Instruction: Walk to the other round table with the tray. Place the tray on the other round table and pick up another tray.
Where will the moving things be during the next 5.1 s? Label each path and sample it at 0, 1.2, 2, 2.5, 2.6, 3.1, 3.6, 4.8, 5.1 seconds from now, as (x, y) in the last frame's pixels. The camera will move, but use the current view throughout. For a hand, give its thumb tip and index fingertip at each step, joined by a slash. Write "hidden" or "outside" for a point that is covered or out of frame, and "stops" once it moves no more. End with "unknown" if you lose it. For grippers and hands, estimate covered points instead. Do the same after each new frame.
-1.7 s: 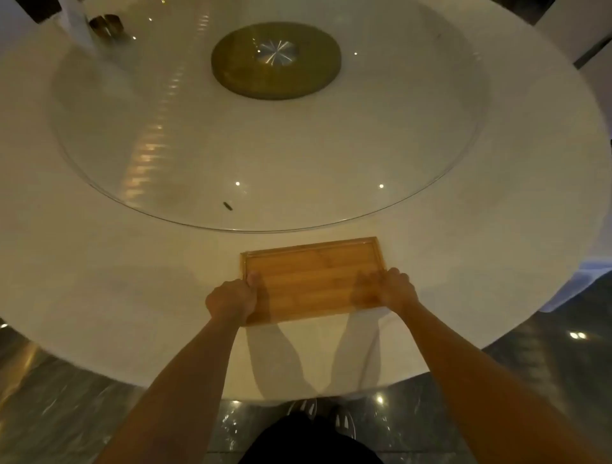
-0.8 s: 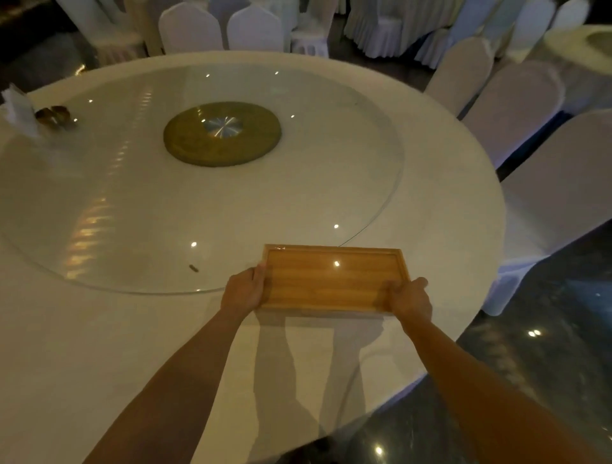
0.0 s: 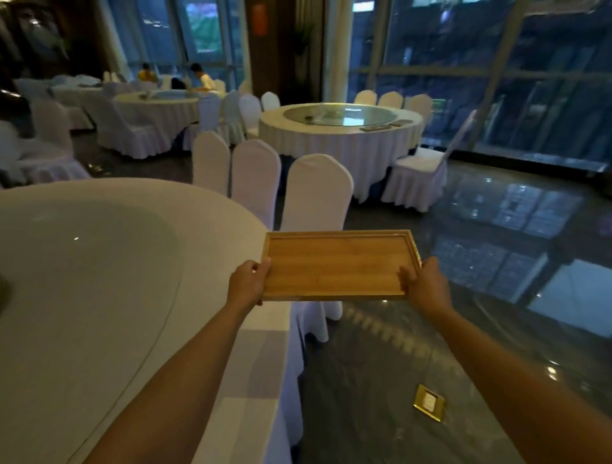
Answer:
rectangular wooden tray: (340, 265) (447, 148) (424, 122) (397, 118) (392, 115) (384, 117) (379, 122) stops
left hand: (269, 257)/(266, 273) (411, 145)/(404, 153) (400, 122)/(395, 129) (378, 120)/(377, 124) (374, 118)/(374, 121) (369, 119)/(366, 125) (367, 123)/(363, 128) (364, 126)/(360, 129) (371, 119)/(368, 122)
right hand: (404, 264)/(417, 265) (476, 154)/(483, 159) (441, 124)/(444, 128) (410, 121)/(413, 123) (405, 119)/(408, 120) (395, 117)/(397, 122) (388, 124)/(390, 127) (386, 125)/(388, 128) (389, 118)/(392, 118)

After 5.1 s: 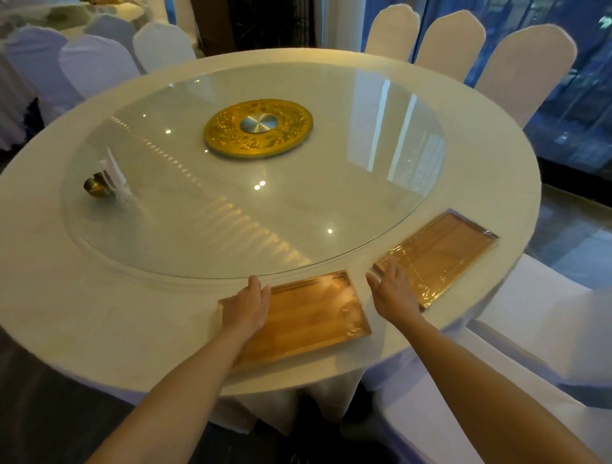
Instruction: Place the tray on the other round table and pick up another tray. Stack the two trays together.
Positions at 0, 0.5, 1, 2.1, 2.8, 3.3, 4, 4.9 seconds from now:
plastic-wrapped wooden tray: (438, 256) (433, 257) (426, 261) (327, 261) (292, 311) (290, 313) (294, 311) (474, 317)
left hand: (266, 282)/(256, 288) (392, 260)/(372, 265) (393, 267)/(370, 279) (269, 259)/(250, 264) (230, 310)/(217, 317) (228, 313)/(214, 317) (228, 313)/(231, 328) (395, 280)/(382, 292)
right hand: (367, 274)/(387, 257) (471, 227)/(493, 214) (477, 231)/(488, 228) (387, 246)/(401, 254) (345, 299)/(362, 296) (343, 303)/(362, 302) (347, 289)/(351, 301) outside/(599, 377)

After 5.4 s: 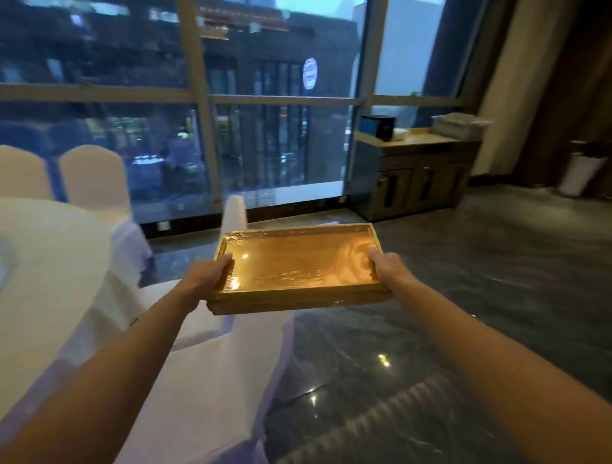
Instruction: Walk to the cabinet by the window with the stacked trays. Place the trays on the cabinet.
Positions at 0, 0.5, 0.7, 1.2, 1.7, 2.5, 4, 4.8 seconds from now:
plastic-wrapped wooden tray: (298, 261) (421, 240) (434, 225) (464, 187) (478, 164) (458, 142) (418, 131) (411, 134)
left hand: (231, 252)/(226, 271) (370, 223)/(360, 237) (392, 210)/(385, 224) (434, 175)/(429, 185) (453, 158)/(451, 165) (440, 138)/(441, 142) (409, 129)/(407, 134) (402, 132)/(400, 137)
right hand: (370, 247)/(363, 264) (489, 242)/(484, 256) (488, 225)/(485, 238) (504, 189)/(501, 200) (506, 163)/(503, 172) (477, 139)/(475, 146) (429, 128)/(427, 132) (418, 131)/(418, 134)

